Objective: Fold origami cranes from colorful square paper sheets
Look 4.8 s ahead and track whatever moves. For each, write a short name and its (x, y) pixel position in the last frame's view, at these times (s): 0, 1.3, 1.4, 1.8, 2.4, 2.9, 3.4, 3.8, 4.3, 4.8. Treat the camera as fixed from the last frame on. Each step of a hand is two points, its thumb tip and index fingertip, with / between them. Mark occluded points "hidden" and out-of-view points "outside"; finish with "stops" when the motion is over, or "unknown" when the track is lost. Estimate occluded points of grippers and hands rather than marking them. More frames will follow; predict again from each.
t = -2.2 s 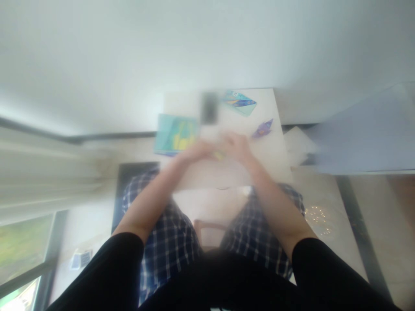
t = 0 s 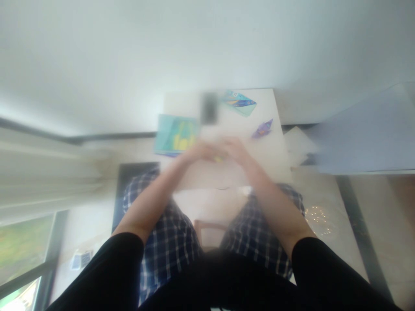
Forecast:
teal and yellow patterned origami sheet: (219, 155) (218, 157) (218, 157) (218, 156) (221, 156) (220, 151) (219, 154) (218, 154) (219, 151) (212, 149)
left hand: (215, 160)/(218, 154) (215, 160)/(217, 154) (215, 159)/(217, 154) (215, 157)/(217, 154) (219, 159)/(219, 156) (219, 149)/(217, 151) (218, 154)/(218, 154) (219, 153)/(218, 154) (218, 142)/(217, 149) (208, 135)/(208, 140)
right hand: (215, 144)/(221, 150) (213, 141)/(220, 150) (213, 142)/(217, 149) (214, 142)/(214, 147) (217, 135)/(215, 144) (223, 128)/(217, 133) (221, 134)/(219, 141) (221, 134)/(218, 136) (224, 128)/(219, 137) (214, 142)/(211, 149)

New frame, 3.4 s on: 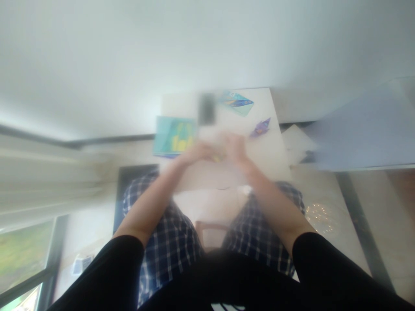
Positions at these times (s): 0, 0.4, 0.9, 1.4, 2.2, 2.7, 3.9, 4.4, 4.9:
teal and yellow patterned origami sheet: (218, 155) (217, 154) (218, 151) (211, 149) (213, 139) stops
left hand: (217, 155)/(217, 154) (218, 153)/(217, 154) (217, 142)/(216, 150) (206, 136)/(207, 141) (204, 134)/(204, 136) (207, 138)/(209, 139) (207, 141)/(211, 136) (212, 136)/(213, 132) (209, 141)/(210, 135)
right hand: (219, 134)/(218, 141) (219, 134)/(217, 136) (222, 128)/(218, 137) (212, 142)/(210, 150) (215, 140)/(219, 151) (220, 137)/(219, 135) (216, 141)/(216, 134) (218, 138)/(218, 132) (217, 142)/(216, 134)

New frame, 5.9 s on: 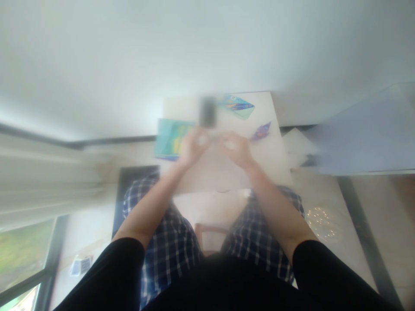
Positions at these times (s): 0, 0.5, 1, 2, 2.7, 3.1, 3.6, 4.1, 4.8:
teal and yellow patterned origami sheet: (215, 139) (218, 138) (218, 134) (212, 141) (219, 141) (222, 129) (218, 133) (217, 136) (222, 139)
left hand: (207, 140)/(206, 137) (205, 140)/(206, 136) (202, 141)/(203, 135) (207, 146)/(208, 133) (210, 141)/(209, 141) (201, 132)/(202, 135) unknown
right hand: (218, 143)/(218, 142) (226, 137)/(221, 136) (229, 133)/(230, 131) (220, 144)/(215, 137) (225, 135)/(225, 135) (246, 123)/(234, 122) (241, 125)/(235, 127) (234, 130)/(232, 132) (248, 121)/(236, 122)

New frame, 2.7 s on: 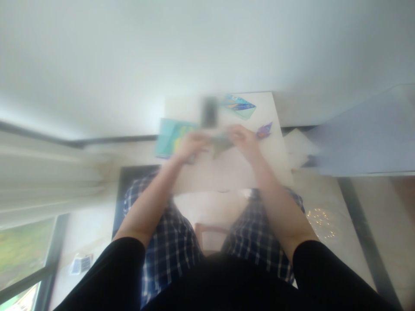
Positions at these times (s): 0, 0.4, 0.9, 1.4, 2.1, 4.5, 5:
teal and yellow patterned origami sheet: (220, 141) (222, 129) (219, 133) (218, 135) (223, 139) (221, 136) (223, 133)
left hand: (210, 141)/(210, 141) (202, 132)/(202, 135) unknown
right hand: (226, 135)/(226, 135) (247, 123)/(235, 122) (242, 125)/(236, 127) (235, 130)/(233, 132) (249, 121)/(237, 122) (233, 131)/(228, 130) (236, 129)/(231, 126)

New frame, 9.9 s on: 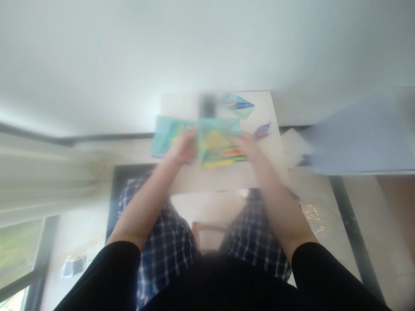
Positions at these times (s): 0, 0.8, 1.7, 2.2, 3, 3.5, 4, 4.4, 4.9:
teal and yellow patterned origami sheet: (220, 143) (226, 121) (228, 118) (228, 117) (229, 117) (229, 117) (226, 113) stops
right hand: (228, 138)/(225, 133) (254, 111)/(241, 113) (238, 127)/(239, 116) (237, 126)/(241, 114) unknown

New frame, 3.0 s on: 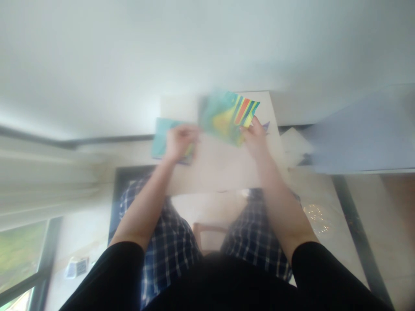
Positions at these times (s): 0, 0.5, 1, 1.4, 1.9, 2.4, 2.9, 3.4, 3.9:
teal and yellow patterned origami sheet: (229, 117) (228, 118) (225, 114) (223, 114) (224, 113) (218, 115) (216, 114) (211, 116) (214, 118)
left hand: (197, 134)/(197, 133) (201, 138)/(199, 126) (200, 133)/(198, 131) (201, 133)/(199, 133) (201, 135)/(201, 134) (206, 137)/(201, 133) (206, 139)/(201, 127) (201, 137)/(200, 135) (208, 141)/(208, 138)

